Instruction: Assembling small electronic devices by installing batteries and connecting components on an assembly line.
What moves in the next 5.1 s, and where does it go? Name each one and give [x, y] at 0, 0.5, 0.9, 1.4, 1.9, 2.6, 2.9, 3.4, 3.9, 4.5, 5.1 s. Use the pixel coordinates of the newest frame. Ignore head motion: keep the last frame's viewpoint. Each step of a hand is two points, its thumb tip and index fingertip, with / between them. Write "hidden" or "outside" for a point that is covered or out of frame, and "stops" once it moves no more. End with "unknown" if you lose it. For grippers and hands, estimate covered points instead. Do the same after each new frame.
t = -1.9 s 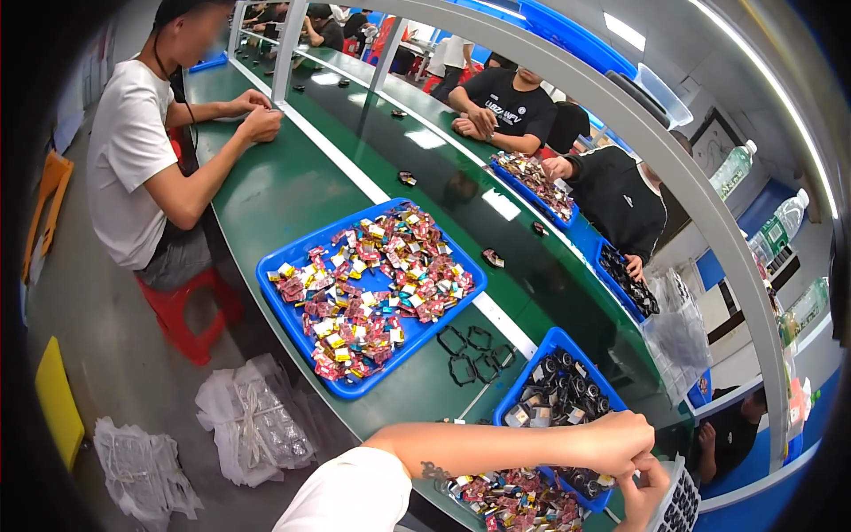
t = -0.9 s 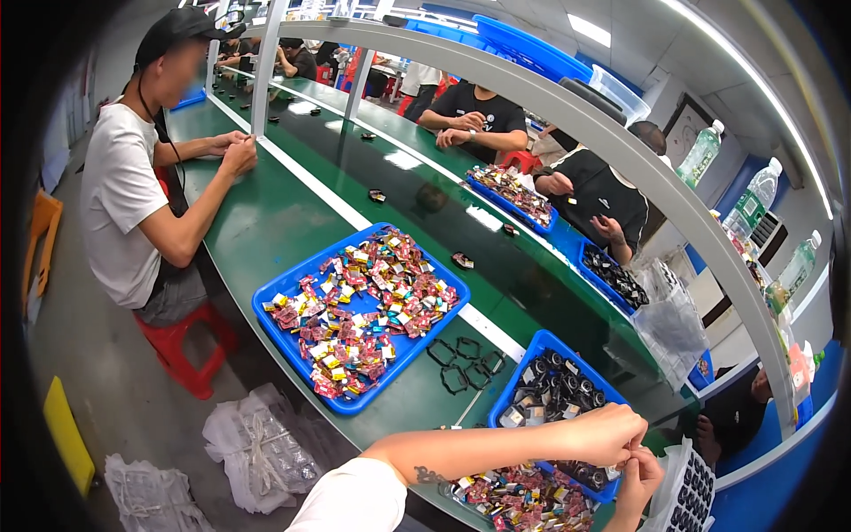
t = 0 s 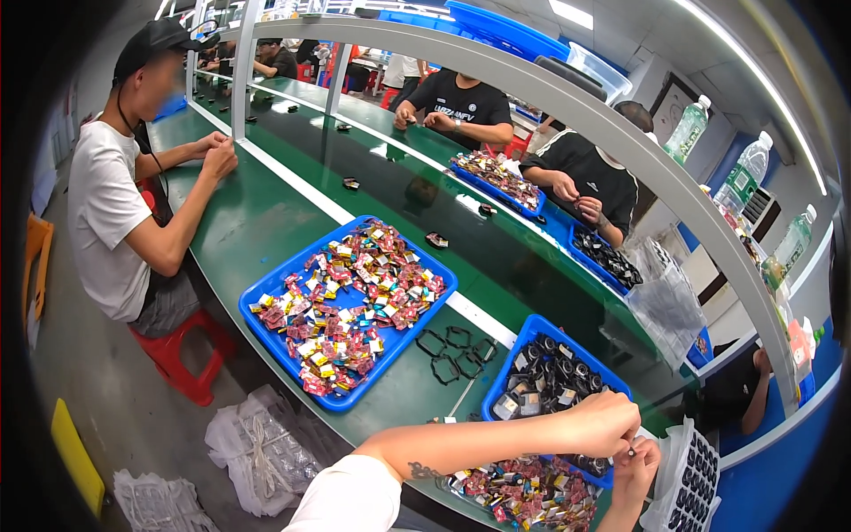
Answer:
red circuit board with battery: [630, 451] [631, 416] [611, 361] [605, 379] [605, 399] [599, 399] [618, 395] [628, 412] [632, 408] [619, 369] [610, 362]
black watch case: hidden hidden [591, 418] [620, 402] [618, 407] [619, 406] [627, 399] [633, 410] [636, 404] [623, 365] [614, 360]
left hand: [619, 444]/[618, 439] [633, 421]/[631, 418] [634, 373]/[625, 374] [619, 390]/[611, 394] [615, 406]/[609, 405] [613, 406]/[612, 400] [619, 402]/[621, 394] [626, 417]/[622, 412] [632, 410]/[624, 395] [629, 416]/[627, 404] [623, 304]/[620, 301]
right hand: [643, 451]/[634, 457] [606, 458]/[607, 455] [582, 427]/[586, 409] [610, 415]/[616, 411] [612, 416]/[617, 392] [624, 409]/[625, 394] [632, 404]/[633, 389] [632, 409]/[638, 398] [636, 415]/[646, 405] [628, 364]/[628, 360] [617, 358]/[616, 355]

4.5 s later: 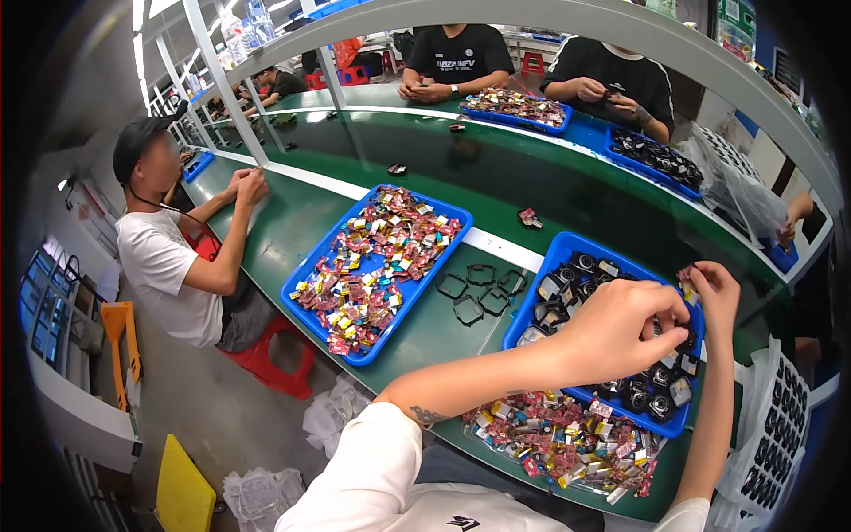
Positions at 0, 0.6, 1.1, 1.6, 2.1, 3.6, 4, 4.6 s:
red circuit board with battery: [687, 281] [686, 275] hidden hidden hidden hidden hidden [619, 246]
black watch case: [691, 275] [691, 271] hidden hidden hidden hidden hidden [629, 251]
red circuit board with battery: hidden hidden hidden hidden [557, 377] [535, 523] [555, 520] [542, 488]
left hand: [680, 340]/[677, 324] [614, 183]/[616, 181] [663, 256]/[656, 250] [564, 346]/[565, 337] [556, 389]/[555, 366] [517, 524]/[521, 519] [543, 529]/[552, 518] [525, 485]/[527, 471]
right hand: [697, 273]/[697, 268] [693, 269]/[692, 266] [686, 259]/[685, 257] [553, 402]/[552, 374] [613, 320]/[608, 318] [530, 531]/[534, 516] [552, 529]/[561, 524] outside

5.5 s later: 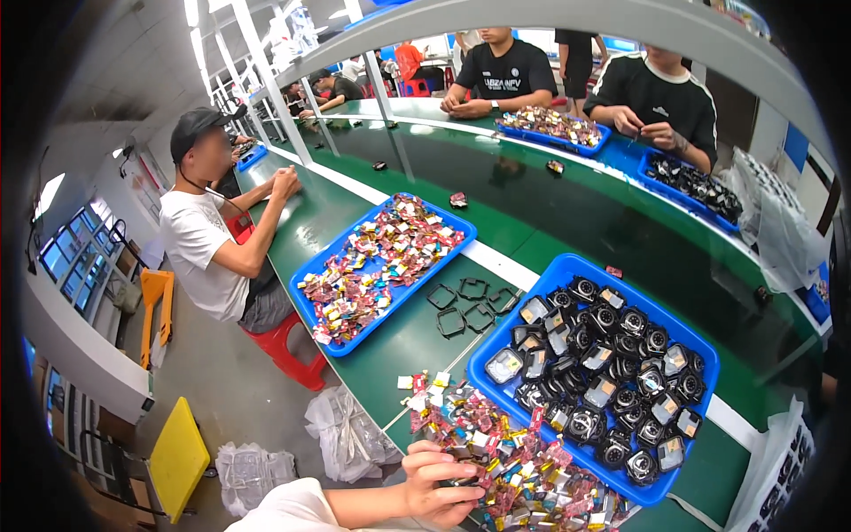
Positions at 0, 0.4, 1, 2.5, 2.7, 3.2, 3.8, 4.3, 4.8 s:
red circuit board with battery: [465, 465] outside outside [396, 530] [381, 531] [400, 520] [420, 499] [414, 491] [410, 492]
left hand: [472, 508]/[478, 491] outside/[494, 526] outside [373, 531]/[376, 525] [366, 531]/[367, 525] [399, 529]/[405, 521] [416, 504]/[424, 502] [417, 495]/[419, 495] [421, 487]/[423, 490]
right hand: outside outside/[521, 526] outside [415, 528]/[422, 524] outside/[398, 526] [412, 530]/[405, 517] [426, 510]/[424, 500] [427, 498]/[430, 493] [430, 498]/[434, 489]

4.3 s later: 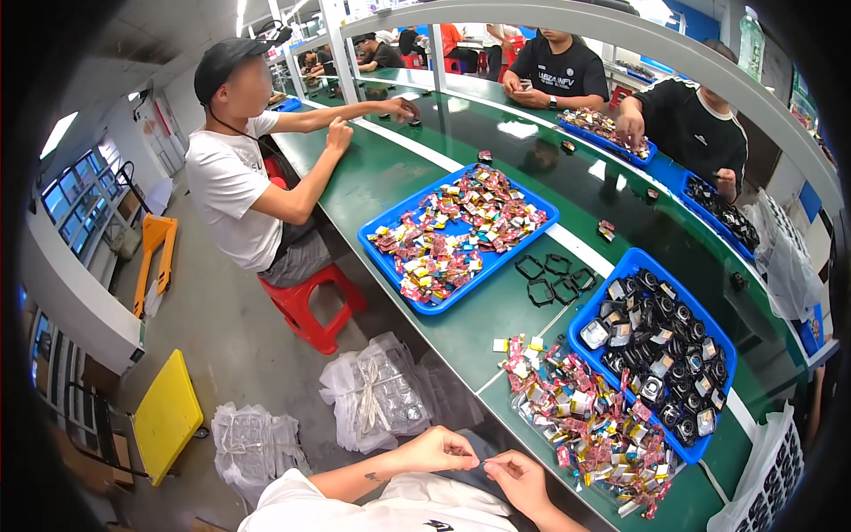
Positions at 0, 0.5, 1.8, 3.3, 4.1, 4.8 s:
red circuit board with battery: [471, 462] [464, 462] [437, 446] [709, 288] [738, 303] [742, 308]
left hand: [475, 465]/[473, 465] [478, 457]/[476, 460] [433, 439]/[431, 446] [729, 294]/[729, 292] [734, 305]/[734, 293] [736, 307]/[735, 296]
right hand: [485, 468]/[487, 462] [487, 467]/[490, 459] [662, 443]/[665, 438] [736, 315]/[743, 291] [752, 312]/[754, 299] [747, 318]/[752, 304]

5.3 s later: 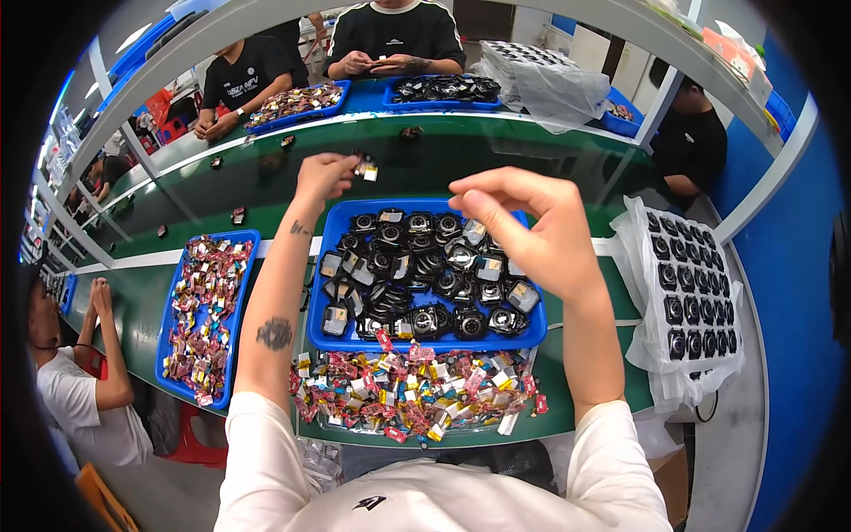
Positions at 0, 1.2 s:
left hand: [360, 160]/[355, 166] [286, 334]/[288, 326]
right hand: [473, 198]/[462, 189] [430, 273]/[403, 268]

